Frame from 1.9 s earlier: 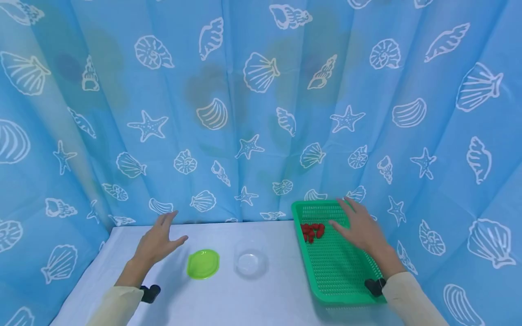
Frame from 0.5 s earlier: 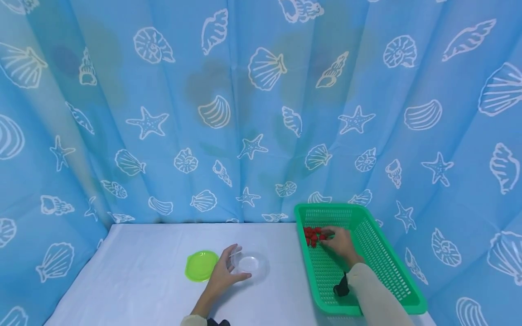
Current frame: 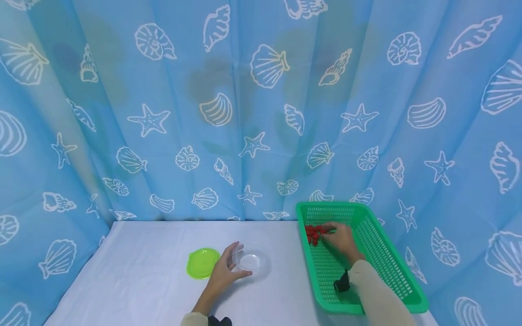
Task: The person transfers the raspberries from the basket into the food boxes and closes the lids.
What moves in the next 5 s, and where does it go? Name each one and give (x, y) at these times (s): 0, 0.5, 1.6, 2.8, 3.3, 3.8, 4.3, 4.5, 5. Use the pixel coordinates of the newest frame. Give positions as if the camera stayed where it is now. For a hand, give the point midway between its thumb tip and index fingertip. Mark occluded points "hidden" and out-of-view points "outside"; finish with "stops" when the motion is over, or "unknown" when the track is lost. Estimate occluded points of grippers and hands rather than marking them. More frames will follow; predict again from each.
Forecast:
red raspberry: (322, 230) (307, 206) (244, 236) (242, 263) stops
right hand: (323, 227) (307, 204) (248, 232) (246, 242) (300, 197) (324, 222) (327, 224) stops

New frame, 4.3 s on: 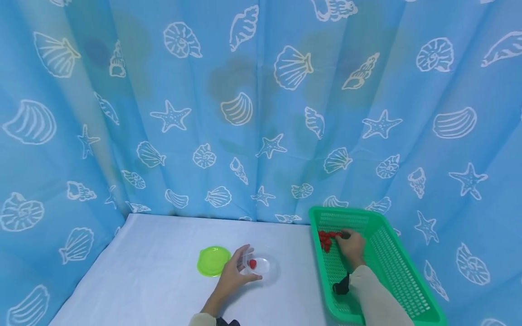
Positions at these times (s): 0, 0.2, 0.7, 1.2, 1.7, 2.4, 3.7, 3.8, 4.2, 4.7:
red raspberry: (337, 235) (337, 235) (338, 237) (339, 224) (327, 207) (268, 233) (259, 263) (259, 263) (264, 273) (264, 273)
right hand: (340, 231) (341, 230) (341, 233) (341, 220) (329, 205) (273, 230) (262, 260) (262, 260) (272, 235) (322, 217)

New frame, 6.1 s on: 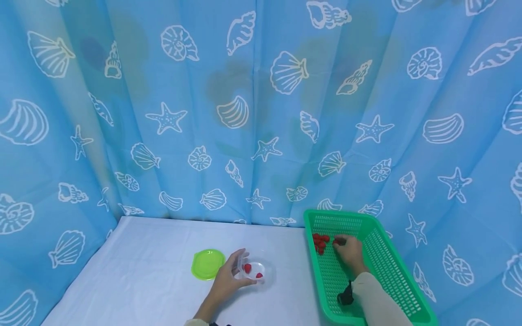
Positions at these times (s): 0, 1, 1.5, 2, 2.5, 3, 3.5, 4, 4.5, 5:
red raspberry: (335, 243) (311, 206) (280, 214) (259, 240) (254, 256) (253, 263) (254, 264) (256, 267) stops
right hand: (335, 237) (312, 204) (281, 214) (261, 238) (256, 253) (254, 260) (254, 262) (255, 257) (295, 212) (327, 221)

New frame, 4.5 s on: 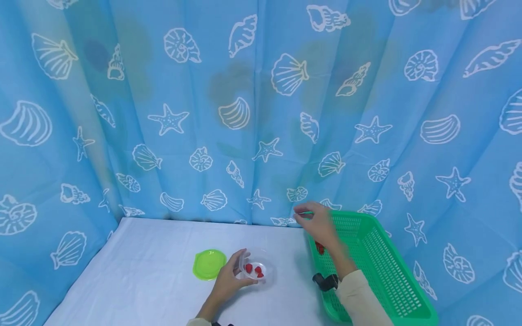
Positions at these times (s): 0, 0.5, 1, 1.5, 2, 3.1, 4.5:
red raspberry: (326, 238) (326, 238) (326, 238) (325, 237) (329, 232) (290, 210) (250, 262)
right hand: (296, 211) (327, 221) (330, 234) (328, 234) (328, 229) (289, 209) (252, 259)

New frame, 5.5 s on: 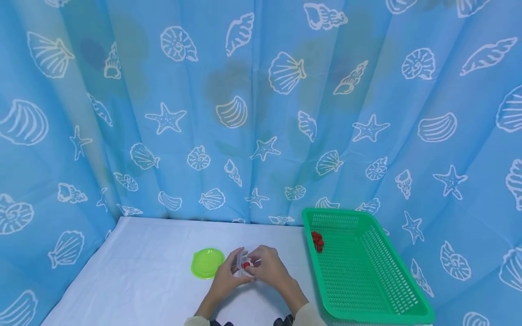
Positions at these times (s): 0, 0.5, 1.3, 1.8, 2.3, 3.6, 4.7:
red raspberry: hidden hidden (319, 243) (319, 243) (320, 243) (311, 210) (266, 229)
right hand: (252, 257) (289, 217) (322, 236) (322, 238) (323, 238) (312, 209) (268, 226)

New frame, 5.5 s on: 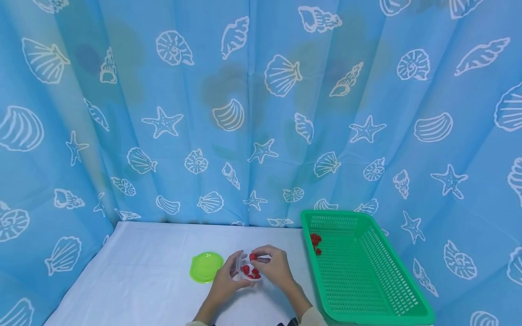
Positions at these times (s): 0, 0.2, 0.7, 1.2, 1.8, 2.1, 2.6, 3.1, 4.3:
red raspberry: (253, 257) (253, 260) (251, 264) (250, 266) stops
right hand: (256, 252) (255, 255) (252, 260) (252, 264) (255, 257) (267, 235) (308, 213) (321, 231) (321, 238)

